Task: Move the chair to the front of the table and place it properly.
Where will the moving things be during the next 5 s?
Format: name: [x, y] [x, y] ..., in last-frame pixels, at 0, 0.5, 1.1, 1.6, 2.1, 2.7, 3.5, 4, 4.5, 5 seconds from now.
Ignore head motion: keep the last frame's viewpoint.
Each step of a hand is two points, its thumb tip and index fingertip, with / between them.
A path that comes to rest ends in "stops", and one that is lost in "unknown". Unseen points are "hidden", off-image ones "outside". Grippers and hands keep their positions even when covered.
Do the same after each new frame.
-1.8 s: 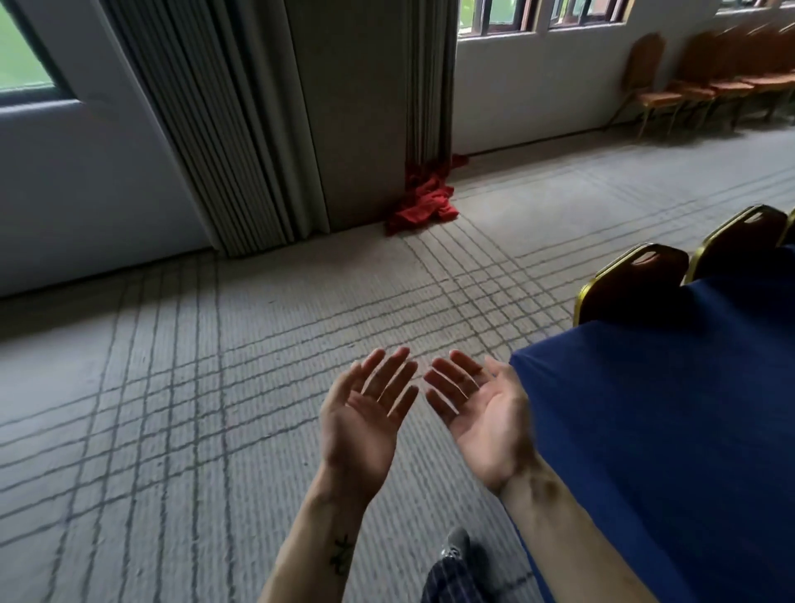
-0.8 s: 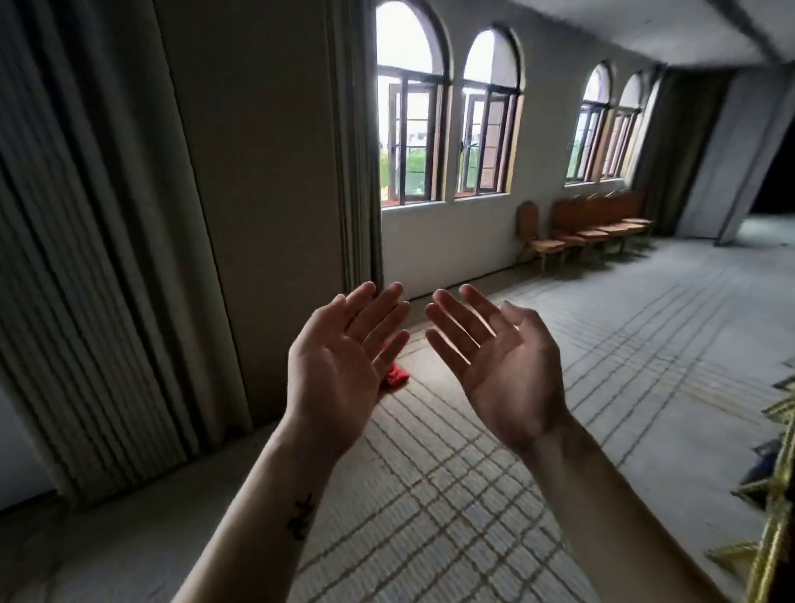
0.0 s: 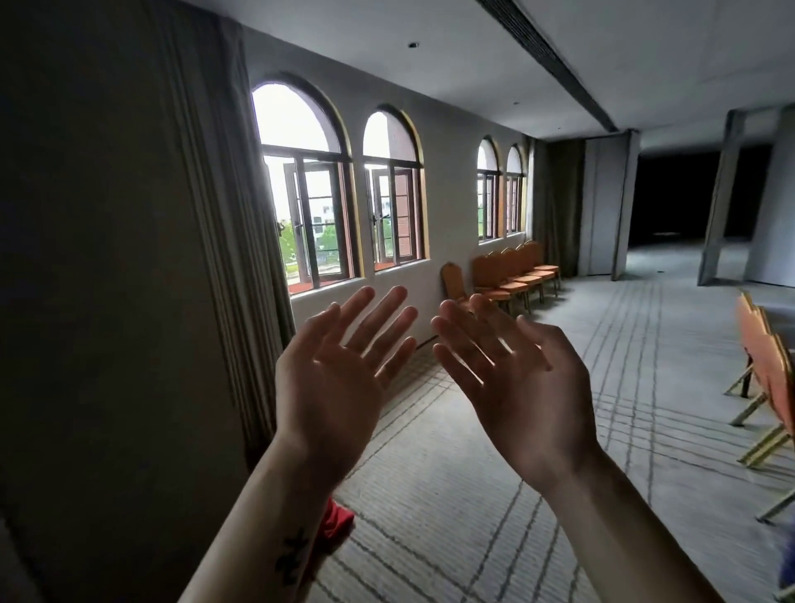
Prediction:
left hand: [342, 309]/[381, 288] [331, 263]/[352, 252] [368, 256]/[383, 249] [397, 245]/[409, 243] [400, 240]/[409, 237] [410, 242]/[416, 241] [421, 250]/[426, 250] [430, 254]/[434, 255] [436, 254]/[439, 255] [439, 251]/[442, 252]
right hand: [516, 319]/[470, 305] [424, 273]/[406, 265] [420, 258]/[413, 253] [436, 251]/[429, 247] [429, 241]/[425, 239] [436, 244]/[431, 242] [437, 252]/[434, 251] [445, 257]/[442, 257] [451, 256]/[448, 256] [452, 253]/[450, 254]

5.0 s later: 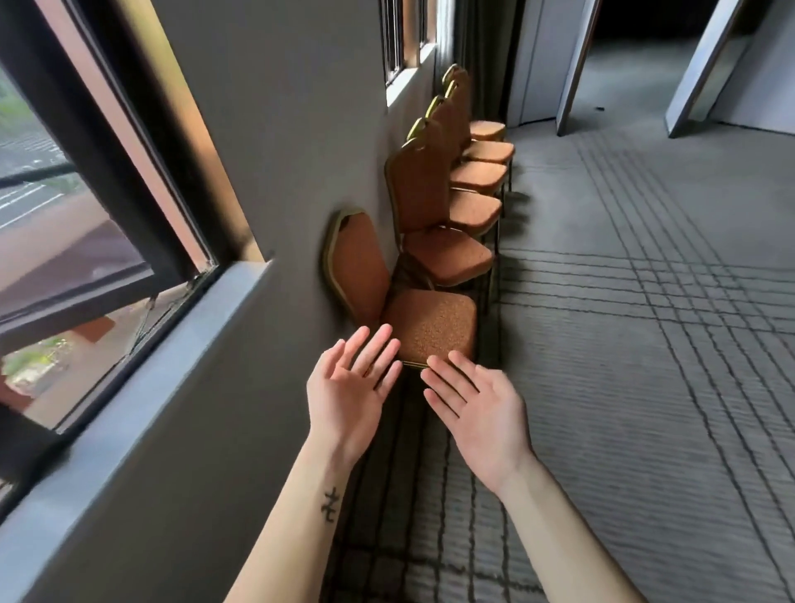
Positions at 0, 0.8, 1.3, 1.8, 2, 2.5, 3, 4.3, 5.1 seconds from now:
orange banquet chair with gold frame: [388, 302] [388, 302] [388, 302] [388, 302] [365, 262] [380, 254] [437, 250] [470, 262] [505, 279]
left hand: [350, 346]/[372, 332] [353, 212]/[363, 213] [334, 196]/[344, 198] [327, 207]/[336, 206] [323, 206]/[334, 205] [344, 186]/[354, 186] [428, 171]/[435, 175] [490, 184]/[493, 182] [528, 201]/[525, 201]
right hand: [477, 369]/[448, 355] [408, 216]/[392, 212] [364, 200]/[357, 203] [351, 205]/[346, 210] [346, 209]/[341, 215] [370, 199]/[364, 207] [440, 183]/[430, 181] [487, 185]/[497, 177] [539, 209]/[550, 202]

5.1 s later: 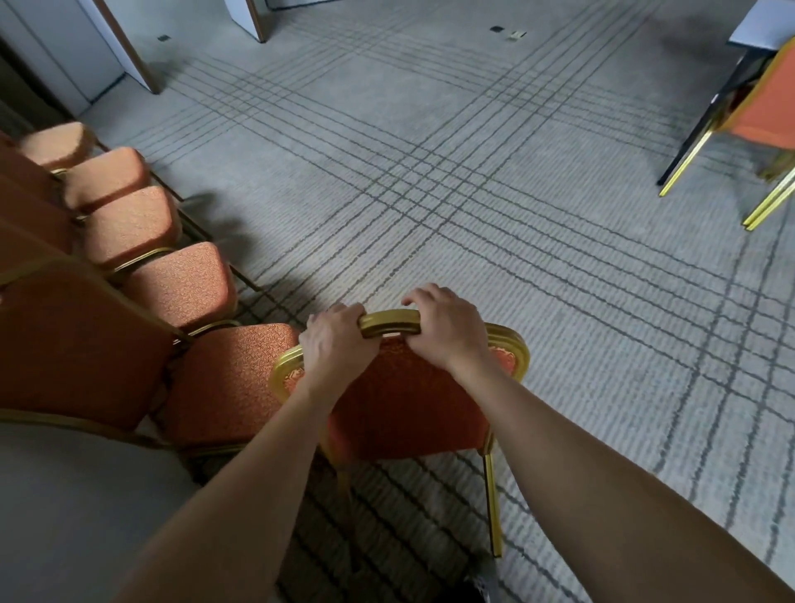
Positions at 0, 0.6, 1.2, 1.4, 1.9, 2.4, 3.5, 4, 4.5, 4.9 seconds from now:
orange banquet chair with gold frame: [404, 410] [404, 373] [416, 338] [444, 341] [529, 328] [677, 328] outside outside outside outside
left hand: [372, 327]/[362, 326] [383, 269]/[365, 282] [396, 221]/[382, 229] [443, 227]/[425, 228] [572, 208]/[551, 200] outside outside outside outside outside
right hand: [405, 329]/[404, 302] [401, 264]/[422, 268] [417, 221]/[435, 224] [463, 227]/[483, 233] [606, 202]/[630, 214] outside outside outside outside outside

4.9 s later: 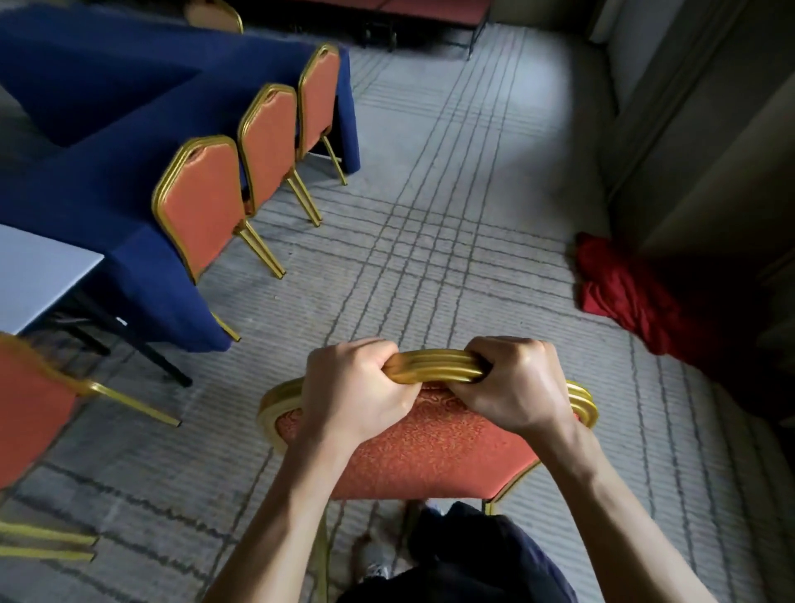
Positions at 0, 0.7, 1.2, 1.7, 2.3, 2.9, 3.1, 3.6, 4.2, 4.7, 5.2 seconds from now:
orange banquet chair with gold frame: [425, 450] [458, 190] [452, 112] [474, 59] [490, 24] outside outside outside outside outside outside
left hand: [406, 373]/[377, 381] [445, 154]/[427, 150] [445, 89]/[429, 86] [466, 44]/[457, 35] [480, 13]/[472, 10] outside outside outside outside outside outside
right hand: [451, 369]/[485, 375] [469, 149]/[492, 155] [461, 81]/[477, 87] [481, 35]/[494, 40] [492, 11]/[502, 8] outside outside outside outside outside outside

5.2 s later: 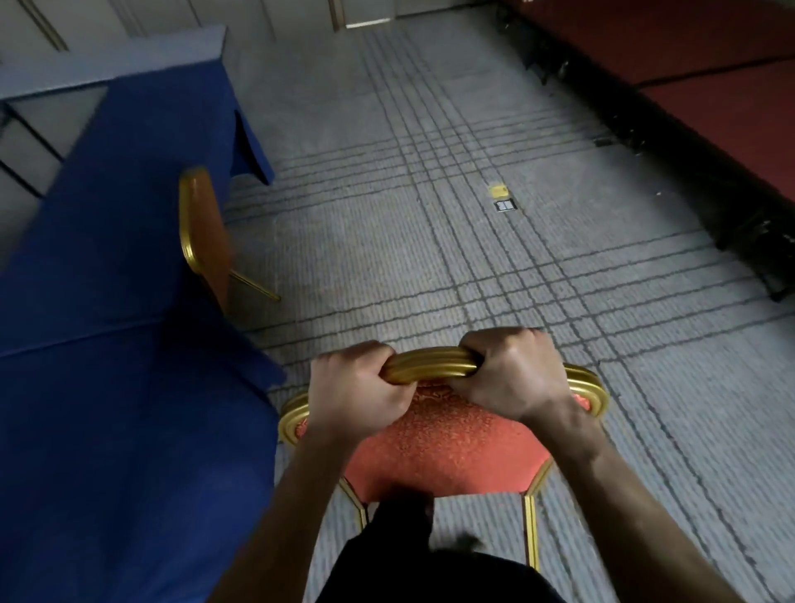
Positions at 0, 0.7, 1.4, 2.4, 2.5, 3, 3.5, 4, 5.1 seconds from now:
orange banquet chair with gold frame: [441, 445] [346, 206] [333, 106] [248, 61] [244, 58] [216, 56] [184, 76] [168, 82] [233, 90]
left hand: [404, 371]/[385, 383] [327, 173]/[318, 180] [308, 81]/[299, 92] [229, 55]/[219, 53] [226, 56]/[216, 52] [194, 59]/[188, 52] [167, 82]/[162, 78] [151, 87]/[146, 85] [214, 91]/[212, 97]
right hand: [449, 367]/[480, 366] [356, 165]/[376, 169] [322, 77]/[340, 77] [237, 49]/[245, 47] [232, 45]/[239, 46] [195, 52]/[201, 43] [160, 70]/[168, 64] [147, 76]/[154, 72] [214, 81]/[214, 85]

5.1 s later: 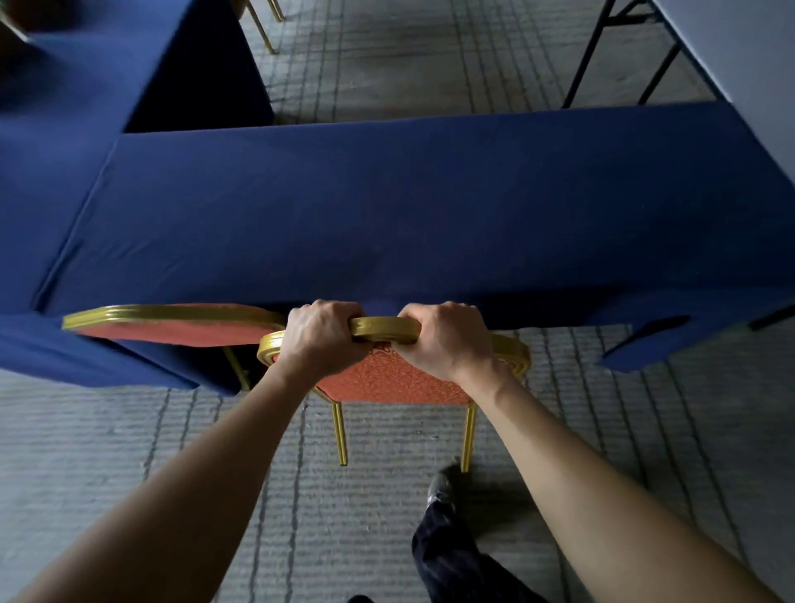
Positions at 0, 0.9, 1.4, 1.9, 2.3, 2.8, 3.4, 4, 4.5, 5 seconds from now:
orange banquet chair with gold frame: [397, 375] [384, 524] [375, 556] [386, 493] [395, 443] [393, 367] [389, 318] [387, 308] [390, 312] [392, 326]
left hand: [374, 331]/[361, 328] [376, 539]/[360, 514] [327, 576]/[319, 547] [353, 491]/[360, 493] [361, 433]/[371, 432] [361, 336]/[369, 344] [363, 292]/[370, 299] [362, 284]/[367, 292] [362, 287]/[370, 295] [282, 326]/[302, 321]
right hand: [388, 332]/[403, 327] [387, 541]/[390, 517] [426, 599]/[425, 592] [426, 489]/[424, 480] [435, 435]/[433, 429] [422, 339]/[423, 343] [413, 291]/[416, 292] [417, 284]/[419, 286] [417, 281]/[419, 291] [350, 301]/[337, 328]

